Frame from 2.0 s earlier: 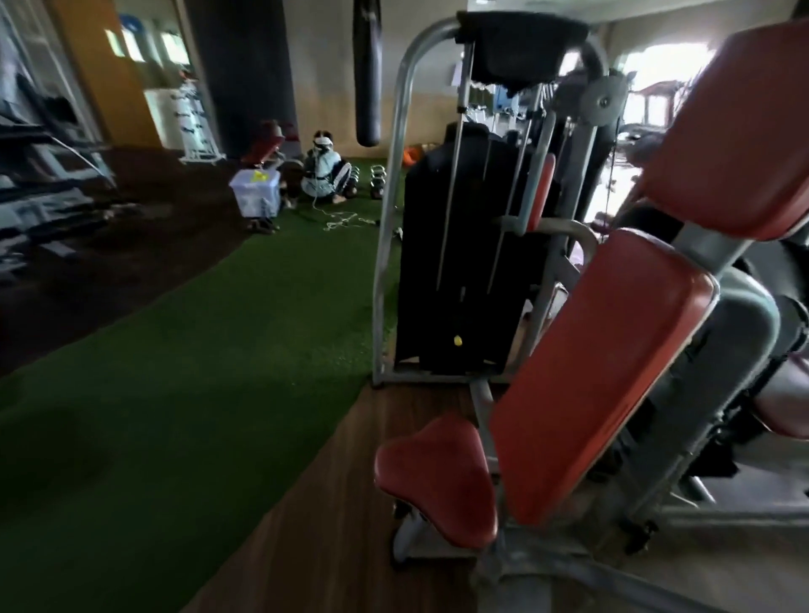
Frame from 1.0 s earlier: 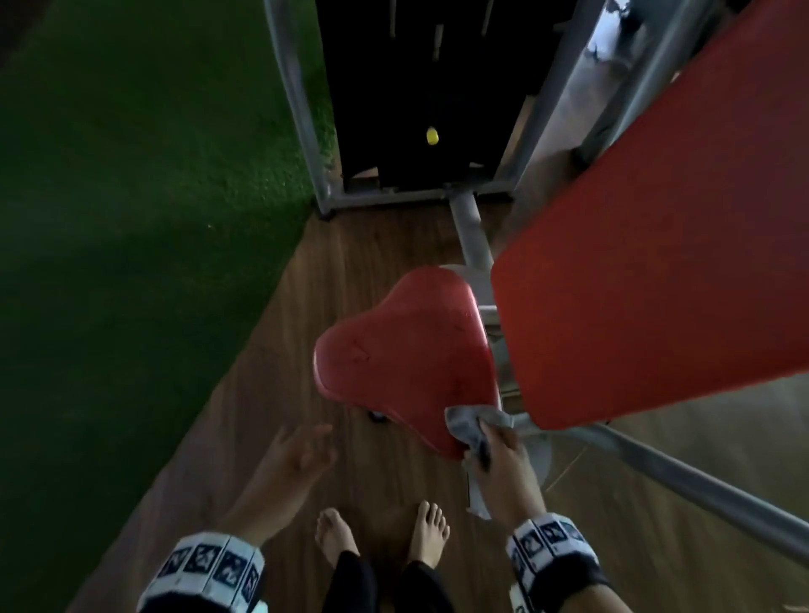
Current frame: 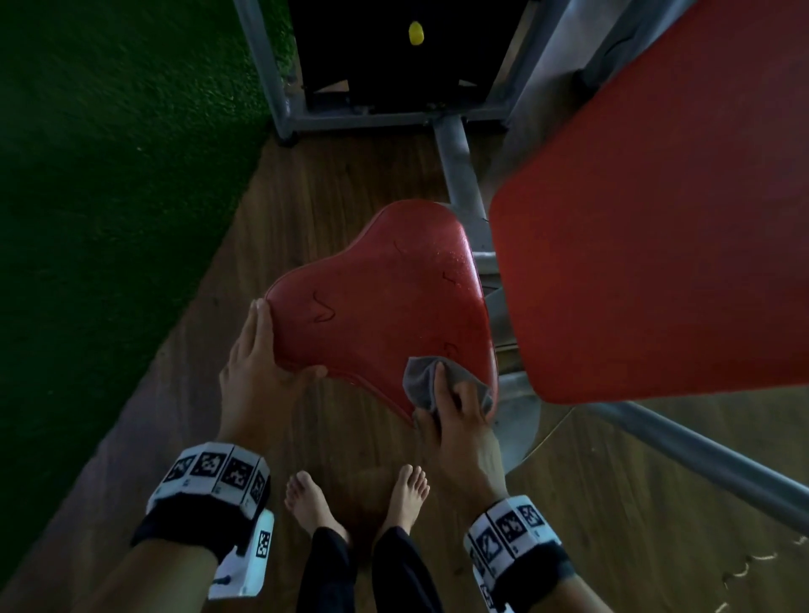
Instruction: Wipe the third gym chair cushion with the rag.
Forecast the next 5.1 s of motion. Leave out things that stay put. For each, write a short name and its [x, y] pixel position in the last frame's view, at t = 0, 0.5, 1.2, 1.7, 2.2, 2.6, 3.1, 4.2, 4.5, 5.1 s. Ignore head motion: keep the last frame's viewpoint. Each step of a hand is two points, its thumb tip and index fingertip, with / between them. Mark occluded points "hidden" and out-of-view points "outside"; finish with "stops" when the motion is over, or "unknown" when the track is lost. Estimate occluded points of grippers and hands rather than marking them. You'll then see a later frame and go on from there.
grey cleaning rag: [440, 384] [440, 388] [445, 379] [447, 384] [457, 372] [454, 375] [444, 338] [431, 313] [398, 286] [390, 333]
right hand: [417, 412]/[440, 364] [419, 414]/[436, 366] [431, 406]/[442, 363] [433, 408]/[443, 365] [447, 385]/[456, 348] [447, 390]/[455, 352] [421, 365]/[445, 326] [418, 330]/[432, 295] [389, 302]/[397, 265] [382, 373]/[384, 323]

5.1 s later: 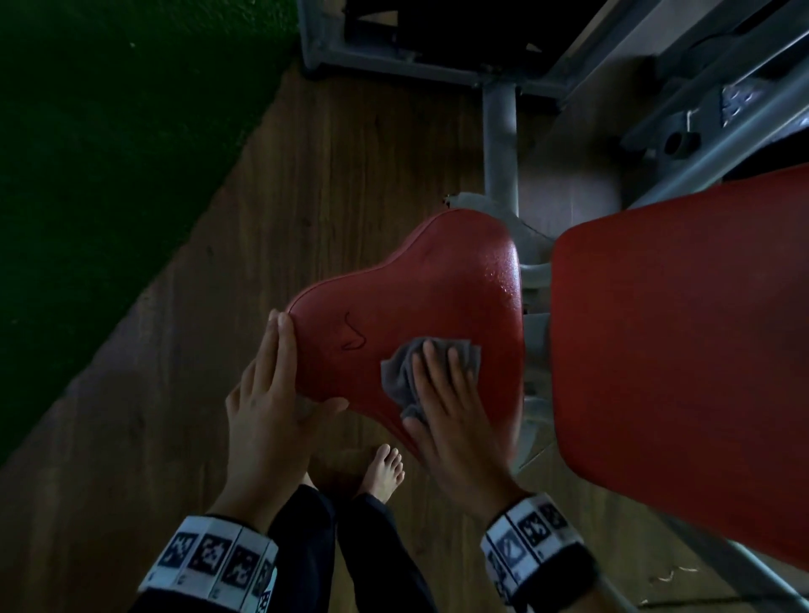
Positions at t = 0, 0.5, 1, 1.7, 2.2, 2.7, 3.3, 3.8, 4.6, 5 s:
grey cleaning rag: [423, 369] [474, 291] [428, 276] [485, 324] [475, 322] [471, 323] [467, 460] [471, 459] [454, 270] [484, 262]
right hand: [408, 412]/[419, 356] [472, 246]/[499, 217] [414, 284]/[422, 234] [497, 287]/[528, 265] [506, 270]/[517, 266] [506, 268]/[527, 249] [498, 412]/[533, 389] [510, 411]/[533, 389] [412, 208]/[409, 221] [466, 193]/[462, 201]

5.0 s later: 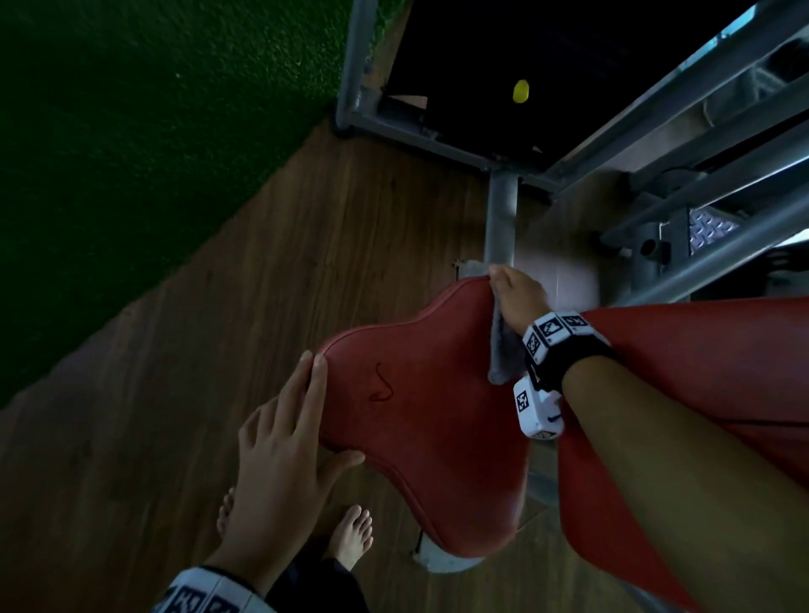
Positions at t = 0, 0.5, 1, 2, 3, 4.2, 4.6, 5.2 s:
grey cleaning rag: [502, 331] [479, 330] [421, 305] [410, 352] [395, 411] [403, 413] [391, 423] [462, 453]
left hand: [363, 457]/[319, 363] [364, 458]/[319, 363] [367, 451]/[318, 362] [331, 442]/[306, 374] [330, 441]/[307, 372] [332, 440]/[307, 372] [325, 447]/[309, 373] [307, 425]/[310, 372]
right hand: [494, 266]/[485, 272] [455, 281]/[442, 282] [408, 333]/[392, 314] [409, 368]/[393, 328] [392, 446]/[381, 395] [369, 436]/[396, 377] [361, 452]/[382, 390] [443, 428]/[467, 388]

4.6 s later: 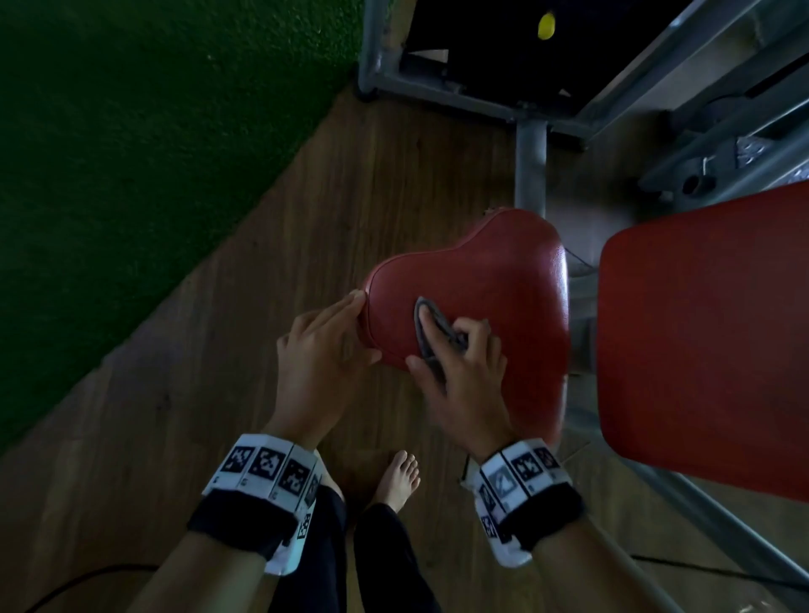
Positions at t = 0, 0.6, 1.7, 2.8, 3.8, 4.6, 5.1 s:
grey cleaning rag: [437, 332] [503, 365] [400, 301] [391, 328] [437, 370] [450, 366] [483, 359]
left hand: [380, 357]/[361, 295] [363, 337]/[362, 294] [409, 286]/[390, 252] [387, 328]/[363, 290] [483, 394]/[427, 368] [482, 391]/[441, 358] [533, 400]/[536, 351]
right hand: [413, 357]/[427, 306] [485, 340]/[504, 309] [528, 383]/[555, 346] [519, 383]/[554, 345] [543, 431]/[569, 383] [546, 433]/[574, 385] [599, 438]/[582, 414]

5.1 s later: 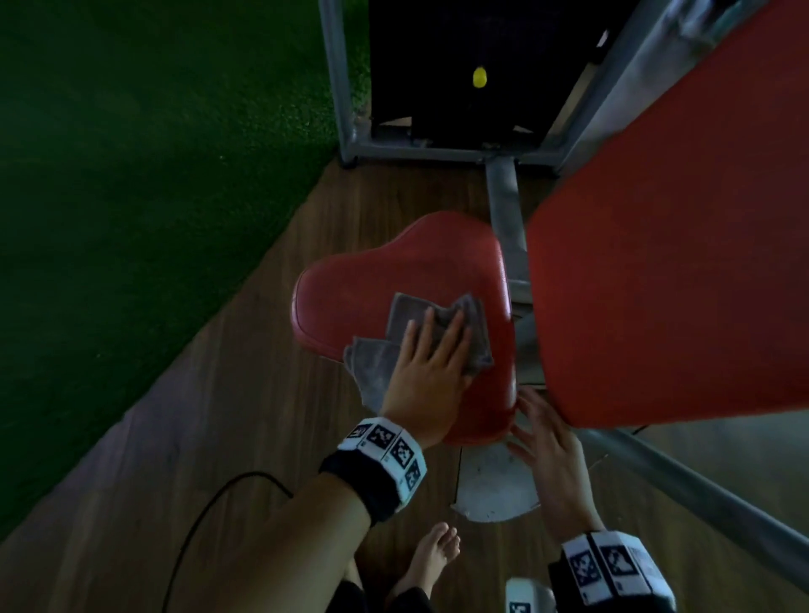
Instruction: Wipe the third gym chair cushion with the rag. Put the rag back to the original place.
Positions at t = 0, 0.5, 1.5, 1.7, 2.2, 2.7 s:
grey cleaning rag: [415, 344] [420, 355] [455, 400] [427, 413] [444, 405] [444, 386]
left hand: [469, 378]/[467, 331] [329, 329]/[323, 282] [332, 336]/[324, 281] [330, 338]/[325, 281] [332, 336]/[326, 282] [324, 345]/[333, 305]
right hand: [534, 406]/[516, 385] [390, 356]/[427, 309] [492, 392]/[531, 390] [445, 408]/[511, 412] [443, 392]/[514, 379] [426, 420]/[436, 365]

